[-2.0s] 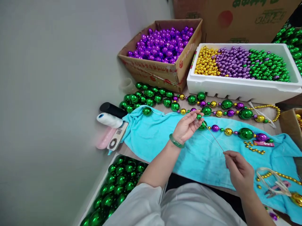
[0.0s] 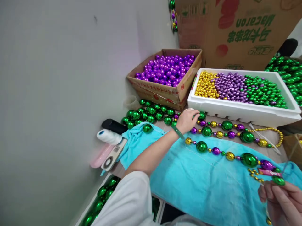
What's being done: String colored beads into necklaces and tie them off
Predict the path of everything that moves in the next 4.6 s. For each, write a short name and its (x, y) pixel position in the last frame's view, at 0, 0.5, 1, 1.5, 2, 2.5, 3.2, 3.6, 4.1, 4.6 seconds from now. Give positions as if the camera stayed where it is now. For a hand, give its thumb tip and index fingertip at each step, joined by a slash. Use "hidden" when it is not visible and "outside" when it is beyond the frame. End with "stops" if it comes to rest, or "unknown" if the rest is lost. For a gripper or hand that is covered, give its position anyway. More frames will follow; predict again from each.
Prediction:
long beading needle: hidden (243, 153) (216, 151) (209, 158) (207, 161) (209, 161) (213, 163) (216, 167) stops
small green bead: hidden (247, 173) (227, 168) (220, 175) (219, 178) (222, 176) stops
large purple bead: hidden hidden (196, 126) (185, 140) (185, 144) (185, 141) (194, 151) (201, 160) (200, 159) (201, 157)
left hand: (199, 115)/(200, 114) (176, 79)/(176, 75) (192, 122)/(199, 119) (183, 139)/(188, 131) (183, 145)/(185, 137) (184, 142)/(186, 135) (197, 160)/(193, 138) (206, 176)/(202, 145) (207, 173)/(202, 145) (207, 169)/(199, 142)

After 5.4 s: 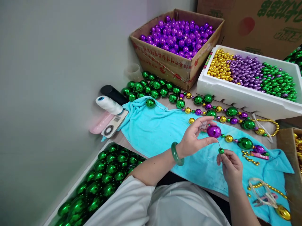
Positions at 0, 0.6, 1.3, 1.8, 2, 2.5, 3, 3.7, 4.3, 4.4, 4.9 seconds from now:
long beading needle: (218, 143) (218, 143) (220, 137) (223, 135) (220, 127) (210, 134) (208, 134) (208, 137) (207, 136) (208, 136) (201, 134)
small green bead: (221, 151) (220, 151) (225, 150) (229, 149) (228, 146) (219, 150) (218, 150) (216, 150) (217, 152) (218, 152) (216, 152)
large purple bead: (214, 132) (214, 134) (222, 144) (227, 142) (224, 138) (214, 142) (213, 142) (213, 144) (214, 146) (215, 146) (210, 145)
small gold bead: hidden hidden hidden hidden (210, 106) (201, 116) (203, 121) (210, 139) (210, 140) (211, 140) (205, 138)
large green bead: (173, 98) (173, 98) (173, 98) (173, 98) (173, 98) (173, 98) (173, 98) (173, 98) (172, 96) (177, 100) (187, 119)
left hand: (219, 143)/(215, 119) (221, 145)/(215, 121) (213, 69)/(214, 69) (216, 77)/(219, 74) (210, 106)/(212, 102) (200, 116)/(203, 113) (205, 123)/(204, 110) (207, 133)/(208, 126) (177, 100)/(171, 92) (181, 105)/(175, 95) (190, 131)/(187, 111)
right hand: (222, 155)/(221, 154) (222, 155)/(221, 154) (225, 152)/(223, 153) (231, 151)/(229, 152) (230, 150)/(228, 151) (222, 155)/(221, 156) (221, 154)/(220, 154) (217, 151)/(216, 153) (219, 153)/(218, 154) (219, 154)/(219, 155) (218, 156)/(218, 157)

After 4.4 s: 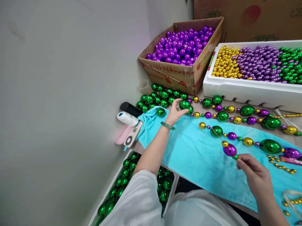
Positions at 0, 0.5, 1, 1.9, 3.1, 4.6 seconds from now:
long beading needle: (221, 139) (213, 138) (215, 138) (217, 140) hidden hidden
small green bead: (235, 157) (232, 158) (234, 158) (228, 156) (222, 161) (218, 148)
large purple bead: (230, 150) (226, 155) (228, 156) (220, 152) (222, 156) (213, 145)
small gold bead: (225, 144) (217, 142) (219, 143) (218, 142) (224, 148) (208, 138)
large green bead: (184, 105) (195, 124) (196, 124) (209, 132) (226, 140) (202, 132)
left hand: (188, 110)/(182, 100) (198, 136)/(194, 116) (200, 136)/(196, 117) (215, 145)/(207, 122) (221, 148)/(221, 144) (201, 121)/(200, 123)
right hand: (236, 159)/(236, 160) (235, 162)/(234, 163) (237, 163)/(237, 164) (229, 160)/(229, 163) (225, 158)/(225, 154) (221, 151)/(220, 148)

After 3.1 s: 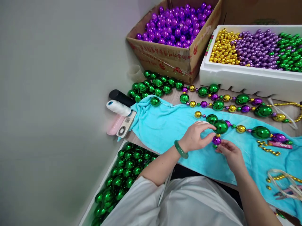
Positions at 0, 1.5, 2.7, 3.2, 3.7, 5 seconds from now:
small green bead: (215, 147) (211, 136) (192, 121) stops
large purple bead: (217, 141) (207, 131) (185, 120) stops
small gold bead: (218, 135) (203, 127) (181, 122) stops
large green bead: (220, 127) (197, 121) (204, 125) (210, 140) (204, 138) (216, 135)
left hand: (215, 134)/(216, 131) (195, 111)/(195, 112) (203, 116)/(202, 119) (230, 126)/(230, 128) (227, 120)/(225, 123) (224, 143)/(223, 139)
right hand: (218, 144)/(218, 141) (214, 139)/(213, 135) (217, 137)/(218, 134) (216, 133)/(216, 134) (209, 130)/(210, 130) (252, 118)/(253, 113)

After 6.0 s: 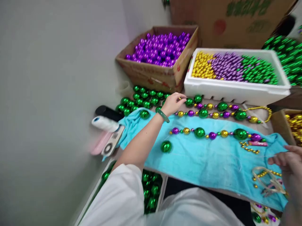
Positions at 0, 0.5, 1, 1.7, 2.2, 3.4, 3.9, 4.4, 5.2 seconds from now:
long beading needle: hidden (298, 112) hidden hidden (207, 147) (220, 151) (223, 147) hidden hidden
small lilac bead: hidden hidden hidden hidden (190, 131) (206, 129) (216, 134) hidden hidden
left hand: (186, 99)/(187, 97) (209, 83)/(208, 83) (241, 75)/(238, 74) (248, 126)/(247, 123) (187, 129)/(191, 128) (204, 130)/(204, 124) (220, 140)/(213, 123) outside outside
right hand: (280, 149)/(286, 145) (281, 139)/(282, 137) (271, 136)/(265, 135) (262, 167)/(260, 163) (220, 171)/(217, 167) (233, 172)/(229, 168) (235, 165)/(230, 163) unknown

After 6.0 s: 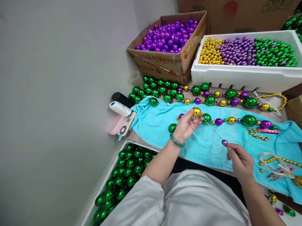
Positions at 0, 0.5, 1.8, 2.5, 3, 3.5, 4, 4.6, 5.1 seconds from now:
long beading needle: (214, 131) (209, 131) (212, 126) (228, 113) (238, 114) (249, 115) (220, 122) (218, 121) (220, 123)
small lilac bead: (225, 143) (220, 142) (220, 137) (233, 128) (243, 132) (256, 130) (234, 139) stops
large gold bead: (196, 112) (192, 114) (216, 131) (231, 122) (240, 126) (253, 123) (228, 132) stops
small green bead: hidden hidden hidden hidden hidden (252, 73) (210, 101) (205, 102) (206, 106)
left hand: (194, 110)/(199, 111) (188, 111)/(196, 113) (217, 122)/(222, 125) (213, 72)/(215, 72) (257, 54)/(260, 55) (254, 68)/(258, 68) (208, 101)/(212, 99) (202, 102)/(207, 101) (204, 104)/(208, 104)
right hand: (227, 149)/(225, 146) (224, 149)/(222, 147) (221, 140)/(221, 141) (234, 132)/(232, 132) (246, 135)/(241, 135) (258, 136)/(255, 135) (238, 144)/(236, 144) (235, 144)/(233, 144) (236, 146)/(234, 145)

